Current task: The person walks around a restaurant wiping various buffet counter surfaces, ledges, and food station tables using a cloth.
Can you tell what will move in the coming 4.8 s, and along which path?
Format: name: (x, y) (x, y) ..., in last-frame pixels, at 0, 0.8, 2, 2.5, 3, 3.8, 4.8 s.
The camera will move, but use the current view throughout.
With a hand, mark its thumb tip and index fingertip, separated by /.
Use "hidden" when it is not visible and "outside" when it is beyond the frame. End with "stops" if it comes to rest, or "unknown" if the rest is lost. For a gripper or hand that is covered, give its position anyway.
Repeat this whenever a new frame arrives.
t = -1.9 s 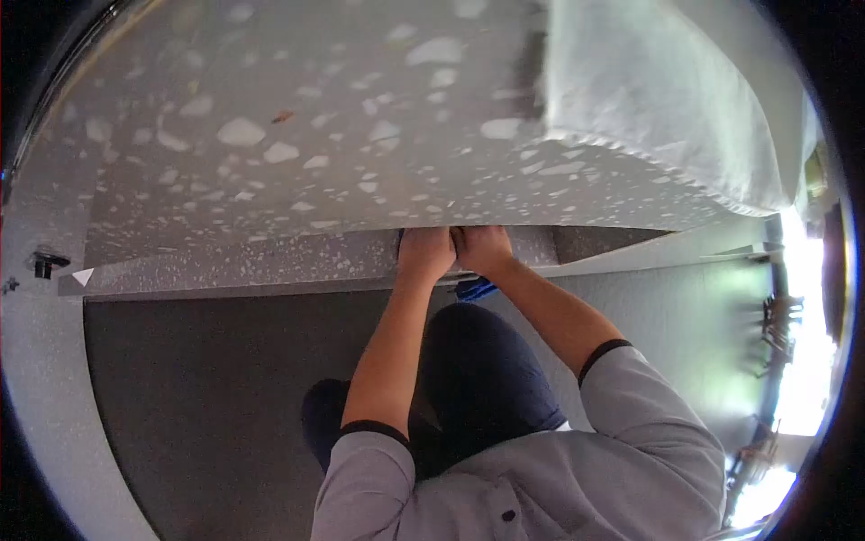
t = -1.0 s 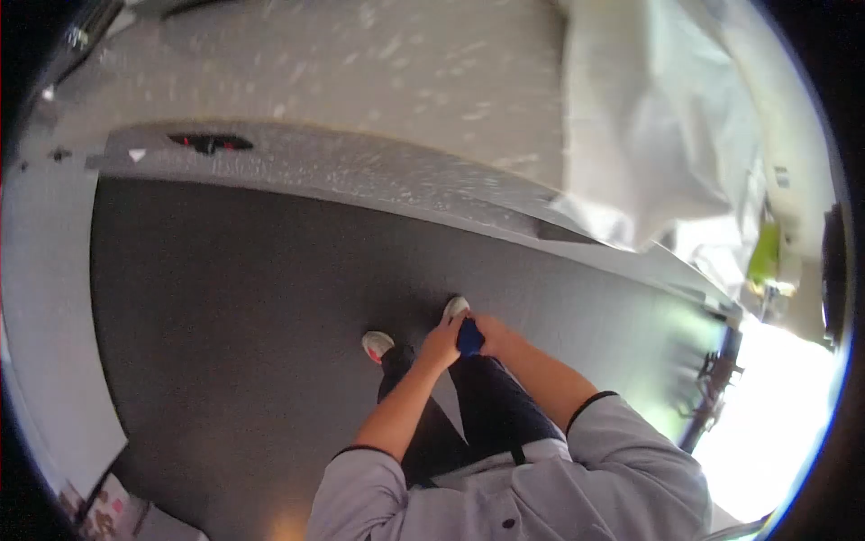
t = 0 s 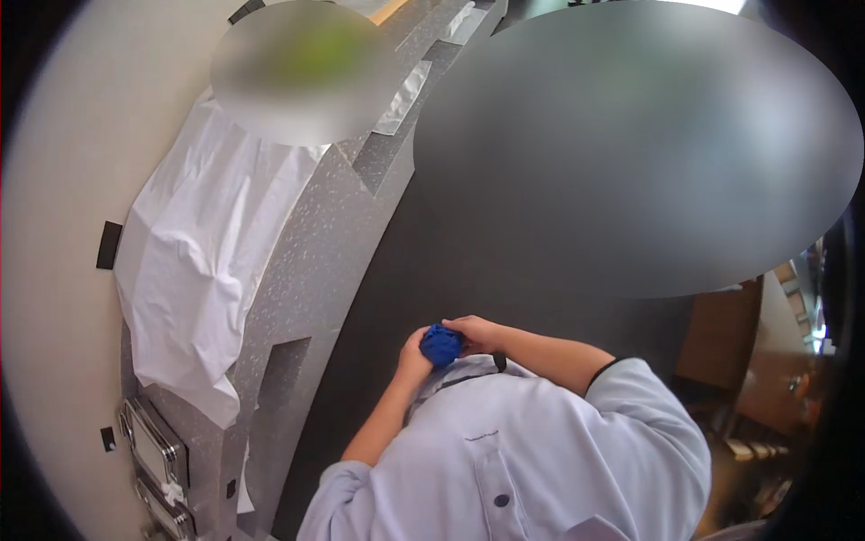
blue cleaning cloth: (441, 345) (436, 148) (382, 169) (361, 165) (366, 165) hidden (364, 168)
left hand: (442, 346)/(434, 329) (436, 146)/(425, 142) (371, 169)/(361, 171) stops
right hand: (443, 320)/(440, 332) (438, 129)/(431, 142) (370, 165)/(363, 163) (360, 162)/(353, 154) (343, 172)/(333, 166) (325, 161)/(317, 157) (368, 180)/(356, 180)

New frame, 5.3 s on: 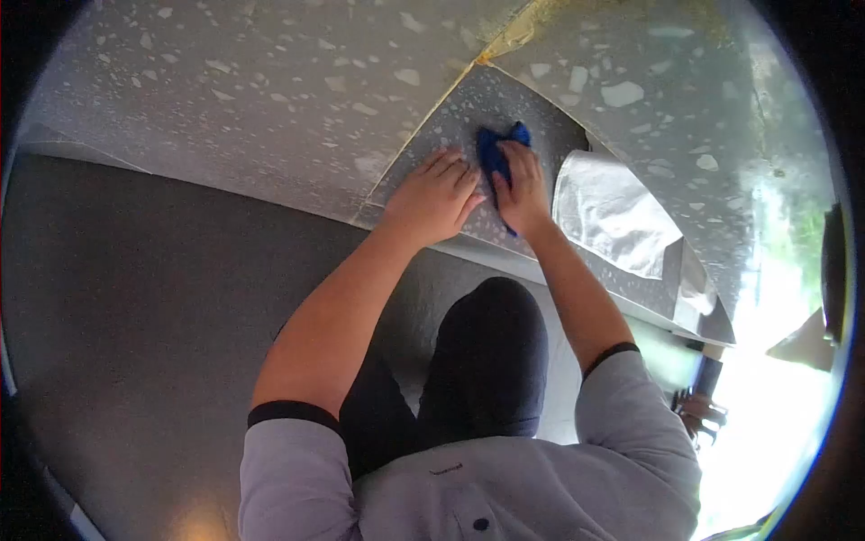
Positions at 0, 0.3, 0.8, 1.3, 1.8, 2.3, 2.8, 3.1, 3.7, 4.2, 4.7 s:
blue cleaning cloth: (503, 162) (462, 148) (496, 163) (498, 159) (488, 135) (511, 112) (531, 127) (534, 157) (481, 158) (446, 145) (540, 195)
left hand: (478, 200)/(478, 164) (478, 187)/(468, 149) (469, 186)/(458, 151) (457, 194)/(457, 180) (462, 173)/(455, 152) (466, 172)/(452, 149) (471, 173)/(455, 145) (476, 179)/(459, 146) (467, 174)/(468, 151) (465, 155)/(449, 117) (572, 225)/(574, 194)
right hand: (488, 178)/(495, 142) (449, 185)/(461, 143) (519, 161)/(538, 136) (487, 172)/(512, 147) (480, 98)/(495, 75) (518, 85)/(528, 78) (529, 133)/(545, 109) (539, 161)/(555, 138) (453, 165)/(468, 123) (400, 170)/(419, 115) (516, 213)/(542, 175)

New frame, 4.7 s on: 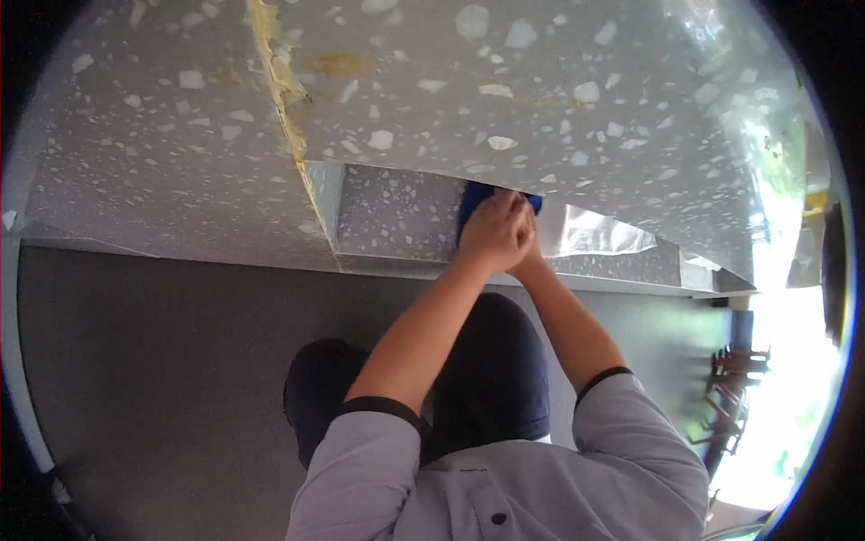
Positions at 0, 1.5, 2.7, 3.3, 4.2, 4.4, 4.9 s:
blue cleaning cloth: (493, 207) (419, 211) (553, 427) (723, 494) hidden hidden hidden
left hand: (529, 227)/(524, 197) (452, 205)/(423, 166) (583, 447)/(575, 415) unknown
right hand: (478, 229)/(492, 187) (409, 222)/(417, 177) (557, 402)/(533, 401) (735, 475)/(720, 483) (718, 526)/(708, 527) (727, 518)/(717, 520) unknown

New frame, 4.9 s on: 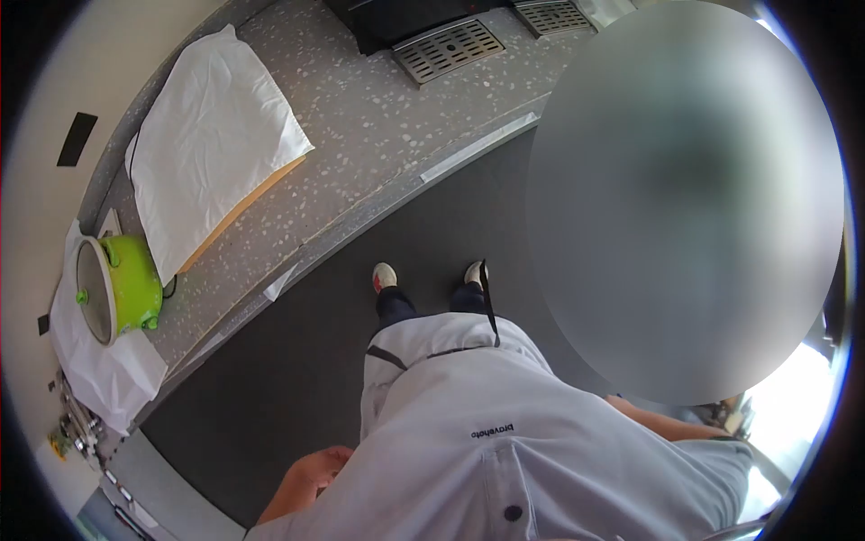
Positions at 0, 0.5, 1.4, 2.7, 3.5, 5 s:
blue cleaning cloth: hidden hidden (360, 192) (326, 155) (358, 131) (377, 185)
white cover cloth: (278, 283) (278, 283) (278, 283) (278, 283) (278, 283) (303, 232)
left hand: (377, 444)/(383, 439) (451, 464)/(458, 461) (352, 209)/(352, 208) (363, 186)/(345, 184) (363, 186)/(347, 183) (338, 200)/(337, 193)
right hand: (582, 441)/(581, 436) (608, 405)/(608, 401) (362, 195)/(360, 185) (315, 168)/(311, 153) (350, 138)/(352, 124) (382, 197)/(371, 186)

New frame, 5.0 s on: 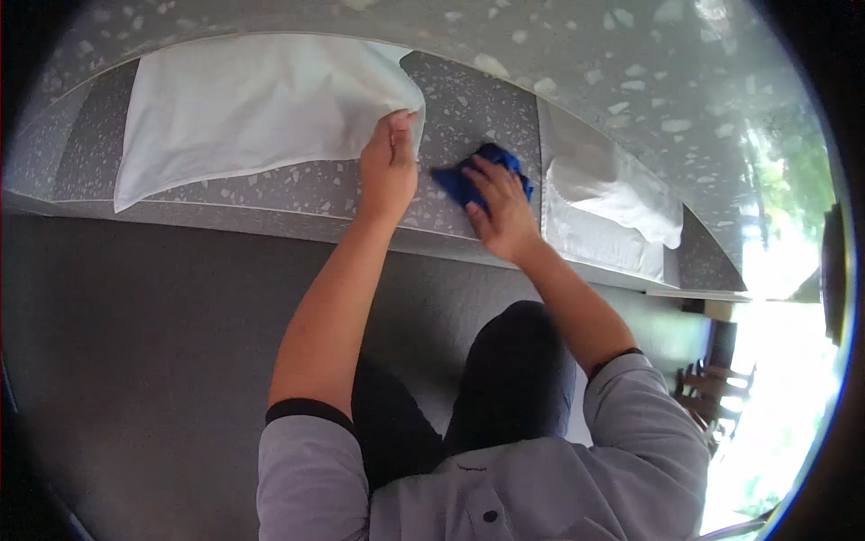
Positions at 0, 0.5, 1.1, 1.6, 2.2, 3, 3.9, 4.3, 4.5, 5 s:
blue cleaning cloth: (482, 179) (443, 169) (372, 154) (434, 164) (459, 184) (487, 159) (508, 175) (499, 168) (489, 173) (492, 175)
white cover cloth: (264, 108) (259, 108) (244, 106) (252, 112) stops
left hand: (405, 118)/(408, 112) (366, 115)/(395, 112) (322, 137)/(325, 125) (408, 157)/(402, 142) (406, 155)/(388, 131) (437, 191)/(429, 151) (483, 191)/(476, 147) (488, 200)/(491, 167) (516, 204)/(517, 180) (504, 217)/(507, 182)
right hand: (469, 207)/(469, 171) (417, 202)/(420, 161) (318, 198)/(317, 155) (409, 201)/(405, 157) (447, 219)/(444, 177) (467, 182)/(470, 144) (466, 209)/(472, 168) (458, 193)/(474, 154) (460, 211)/(470, 165) (465, 220)/(465, 179)

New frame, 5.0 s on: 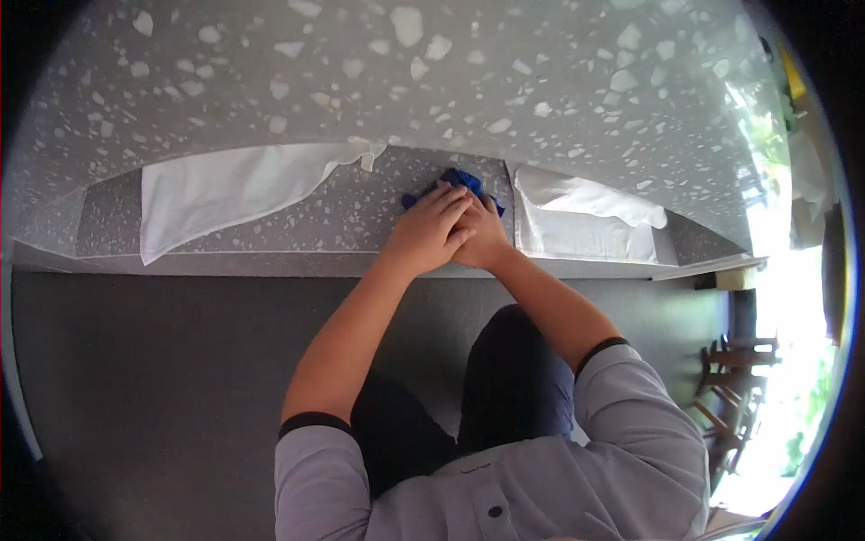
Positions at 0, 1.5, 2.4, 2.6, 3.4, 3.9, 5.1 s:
blue cleaning cloth: (456, 195) (674, 489) (701, 282) (690, 250) (670, 229) stops
left hand: (469, 230)/(467, 199) outside (705, 295)/(698, 291) (690, 247)/(685, 236) (679, 224)/(674, 216) (670, 227)/(671, 217) (668, 234)/(669, 219)
right hand: (440, 238)/(435, 202) (690, 462)/(670, 477) (705, 280)/(697, 283) (689, 246)/(691, 241) (667, 224)/(669, 213) (667, 235)/(670, 222) (683, 235)/(684, 224)

